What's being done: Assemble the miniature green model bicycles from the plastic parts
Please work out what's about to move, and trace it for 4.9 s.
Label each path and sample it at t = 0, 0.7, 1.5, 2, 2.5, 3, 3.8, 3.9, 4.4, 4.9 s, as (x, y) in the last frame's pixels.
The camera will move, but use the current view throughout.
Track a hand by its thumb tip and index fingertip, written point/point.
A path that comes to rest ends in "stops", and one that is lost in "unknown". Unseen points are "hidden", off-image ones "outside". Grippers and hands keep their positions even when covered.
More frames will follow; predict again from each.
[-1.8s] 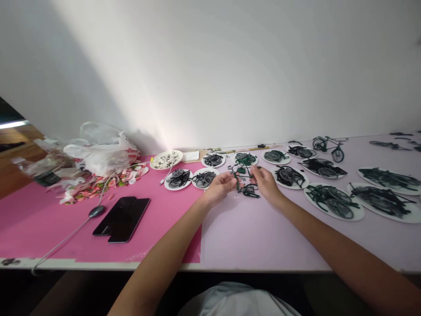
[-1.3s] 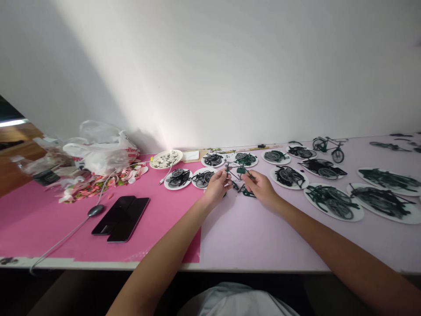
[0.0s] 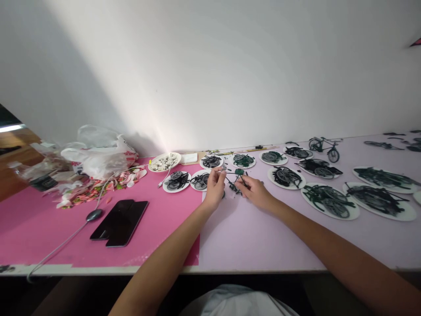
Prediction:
green miniature bicycle frame: (231, 178) (231, 177) (236, 172) (232, 169) (226, 172) stops
small dark bicycle crank part: hidden hidden hidden hidden hidden (236, 185) (240, 178) (241, 178) (235, 178) (236, 177)
left hand: (227, 170)/(223, 172) (228, 171)/(224, 174) (233, 175)/(236, 174) (230, 173)/(230, 170) (232, 176)/(224, 172) (235, 177)/(225, 173) (233, 176)/(223, 172) (232, 176)/(223, 172) (232, 178)/(224, 173) (234, 181)/(226, 175)
right hand: (235, 184)/(242, 190) (234, 184)/(239, 190) (241, 173)/(245, 170) (241, 177)/(242, 177) (236, 191)/(232, 192) (236, 191)/(233, 189) (244, 174)/(242, 174) (245, 172)/(244, 173) (242, 176)/(240, 177) (242, 174)/(241, 176)

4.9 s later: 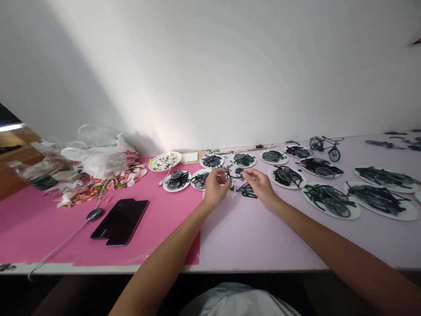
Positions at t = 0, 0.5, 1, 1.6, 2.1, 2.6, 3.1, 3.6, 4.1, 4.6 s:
left hand: (234, 180)/(226, 174) (234, 180)/(228, 174) (232, 183)/(231, 177) (233, 184)/(231, 178) (233, 183)/(231, 178) (235, 184)/(232, 179) (239, 186)/(233, 181) (243, 184)/(234, 180) stops
right hand: (243, 173)/(241, 175) (240, 175)/(240, 177) (237, 179)/(238, 176) (235, 182)/(236, 180) (236, 181)/(237, 180) stops

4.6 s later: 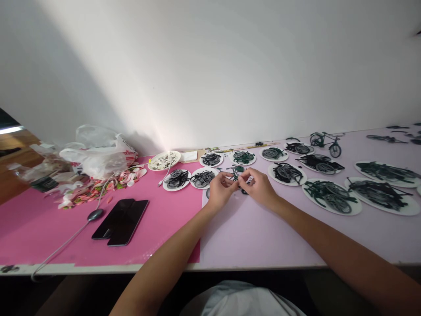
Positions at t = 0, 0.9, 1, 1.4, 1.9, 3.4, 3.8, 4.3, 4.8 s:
green miniature bicycle frame: (231, 173) (230, 172) (230, 172) (231, 174) (232, 174) (232, 178) (232, 178) (230, 178) (233, 182)
left hand: (242, 181)/(233, 177) (239, 180)/(232, 176) (239, 181)/(233, 176) (240, 183)/(235, 178) (239, 183)/(235, 178) (232, 181)/(233, 178) (232, 182)/(233, 178) (231, 181)/(231, 178) (237, 184)/(237, 181)
right hand: (239, 179)/(242, 181) (238, 177)/(237, 175) (239, 174)/(238, 175) (238, 176)/(238, 176) (238, 175)/(239, 177) (237, 193)/(235, 196) (236, 192)/(236, 196) (237, 180)/(237, 185) (242, 174)/(241, 176)

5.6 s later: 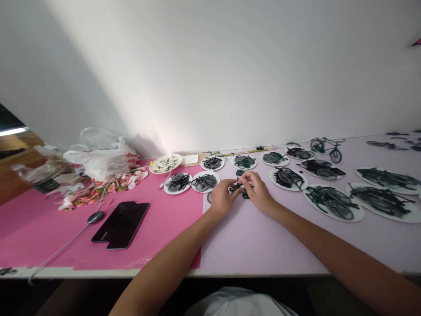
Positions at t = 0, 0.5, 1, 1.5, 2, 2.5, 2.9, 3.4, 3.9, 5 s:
left hand: (241, 189)/(237, 182) (237, 186)/(233, 177) (237, 185)/(232, 174) (237, 184)/(234, 175) (236, 183)/(232, 173) (236, 183)/(232, 174) stops

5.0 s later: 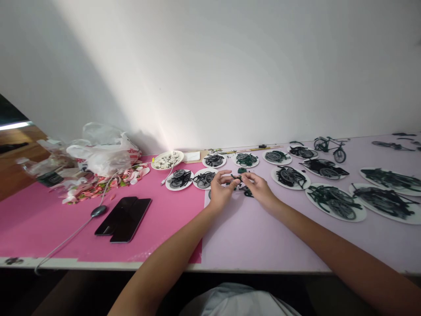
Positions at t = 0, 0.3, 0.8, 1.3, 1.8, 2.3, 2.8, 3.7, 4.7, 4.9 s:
right hand: (242, 176)/(241, 178) (242, 176)/(241, 178) (241, 178)/(241, 178) (240, 179)/(240, 179) (240, 180)/(239, 181) (241, 179)/(240, 181) (240, 180)/(240, 181) (254, 172)/(249, 172) unknown

